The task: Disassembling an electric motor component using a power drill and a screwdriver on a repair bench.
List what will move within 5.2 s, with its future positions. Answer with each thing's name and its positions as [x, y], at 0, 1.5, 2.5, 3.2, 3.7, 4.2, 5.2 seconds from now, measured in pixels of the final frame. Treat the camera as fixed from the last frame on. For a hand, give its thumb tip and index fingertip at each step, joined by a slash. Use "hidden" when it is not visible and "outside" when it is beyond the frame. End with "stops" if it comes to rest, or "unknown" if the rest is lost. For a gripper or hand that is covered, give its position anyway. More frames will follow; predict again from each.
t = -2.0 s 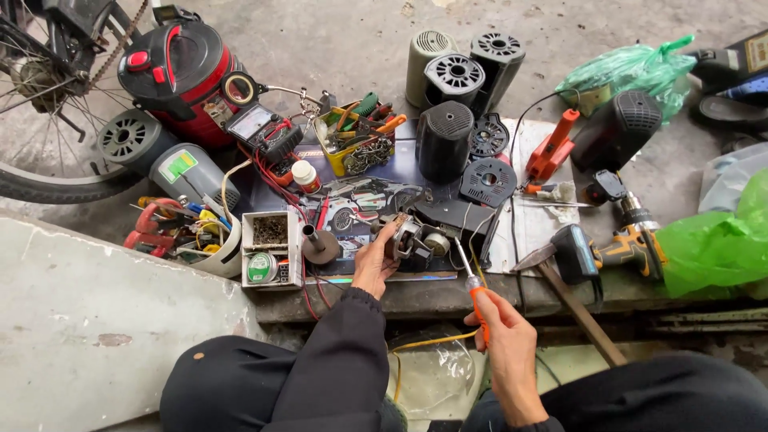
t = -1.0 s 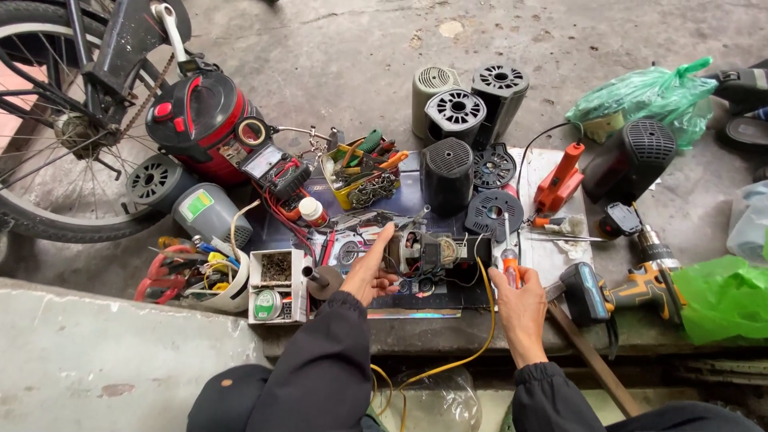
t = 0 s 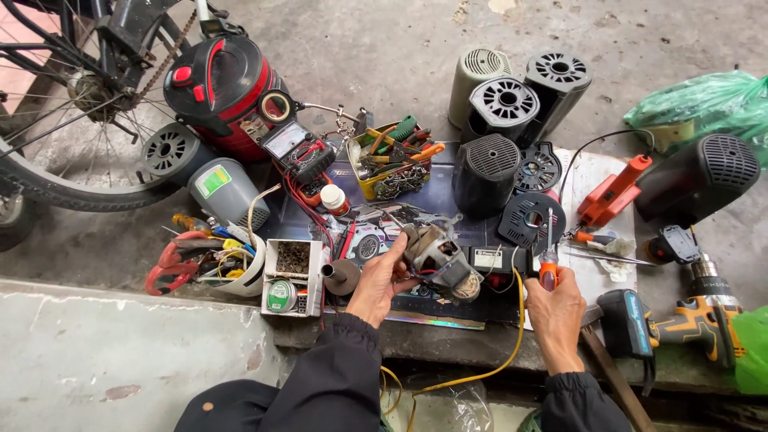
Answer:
orange-handled screwdriver: [548, 260] [526, 293] [489, 259] [486, 253] [484, 251] [481, 252] [475, 239]
electric fan motor with black base and yellow cord: [454, 260] [438, 292] [439, 281] [436, 284] [435, 284] [436, 282] [433, 276]
left hand: [407, 236]/[407, 260] [444, 239]/[441, 222] [441, 225]/[414, 202] [439, 227]/[415, 205] [436, 228]/[420, 210] [443, 229]/[422, 214] [441, 223]/[422, 211]
right hand: [535, 284]/[543, 275] [520, 319]/[519, 297] [498, 265]/[488, 265] [493, 258]/[487, 256] [489, 268]/[491, 250] [489, 268]/[486, 252] [481, 252]/[476, 230]

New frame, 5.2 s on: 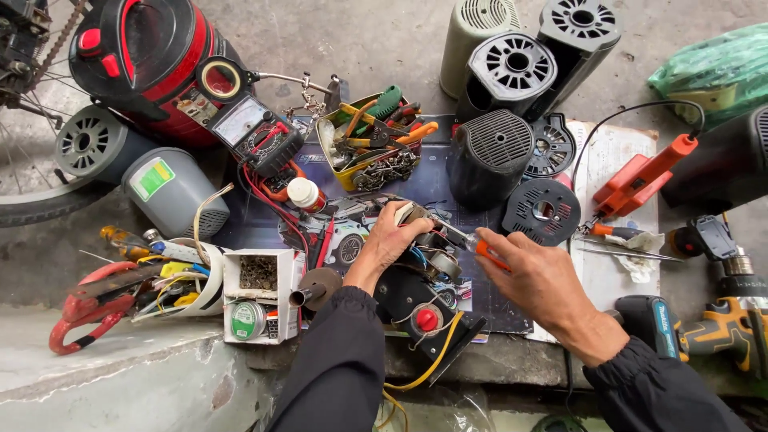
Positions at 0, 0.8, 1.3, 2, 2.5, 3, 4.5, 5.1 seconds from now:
orange-handled screwdriver: [478, 245] [476, 243] [479, 241] [456, 280] stops
left hand: [436, 227]/[411, 206] [434, 228]/[412, 207] [415, 207]/[415, 206] stops
right hand: [485, 261]/[478, 234] [478, 258]/[481, 240] [481, 251]/[484, 233] [453, 296]/[461, 275] [456, 295]/[465, 273] [455, 296]/[464, 278] [472, 284]/[459, 273] [468, 297]/[483, 274]

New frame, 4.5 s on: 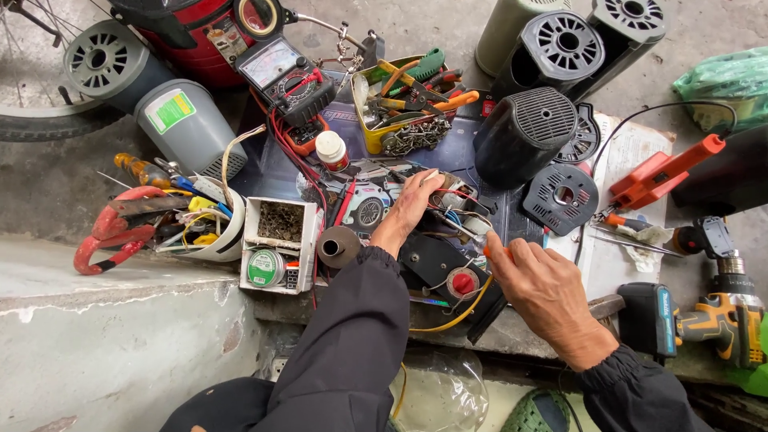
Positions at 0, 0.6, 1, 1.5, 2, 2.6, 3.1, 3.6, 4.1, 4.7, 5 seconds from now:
orange-handled screwdriver: [486, 247] [487, 245] [488, 245] [490, 248] [489, 251] [487, 248] [488, 247] [495, 251] [600, 243] stops
left hand: [446, 177]/[439, 169] [447, 177]/[439, 170] [445, 179]/[441, 168] [432, 171]/[442, 172] [429, 173]/[439, 169] [429, 176]/[439, 169] [428, 176]/[438, 169] [432, 176]/[440, 170] [399, 184]/[408, 183] [414, 164]/[406, 174] [406, 168]/[410, 165]
right hand: [502, 253]/[491, 242] [494, 266]/[510, 246] [495, 265]/[498, 250] [490, 261]/[500, 245] [484, 261]/[497, 249] [483, 254]/[490, 250] [488, 252]/[489, 254] [497, 261]/[495, 268] [585, 268]/[596, 251] [512, 303]/[501, 330] [512, 301]/[507, 336]

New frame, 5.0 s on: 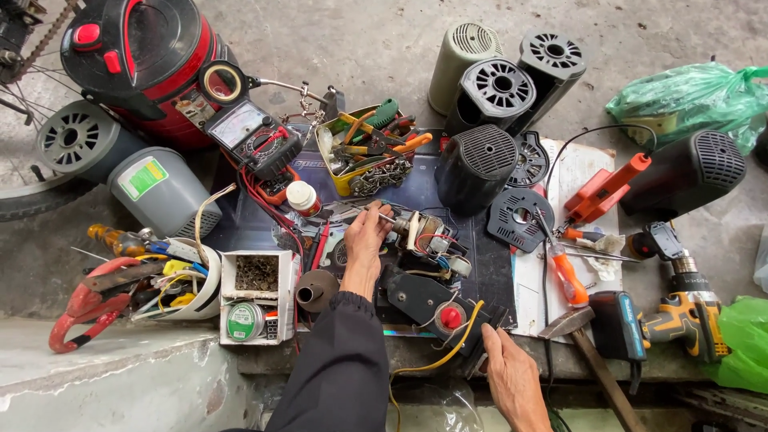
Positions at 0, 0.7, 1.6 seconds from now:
electric fan motor with black base and yellow cord: [438, 281] [453, 274] [454, 279]
left hand: [375, 207]/[380, 204] [368, 215]/[379, 213] [369, 228]/[374, 228]
right hand: [487, 327]/[488, 362] [524, 300]/[541, 325] [524, 306]/[530, 329]

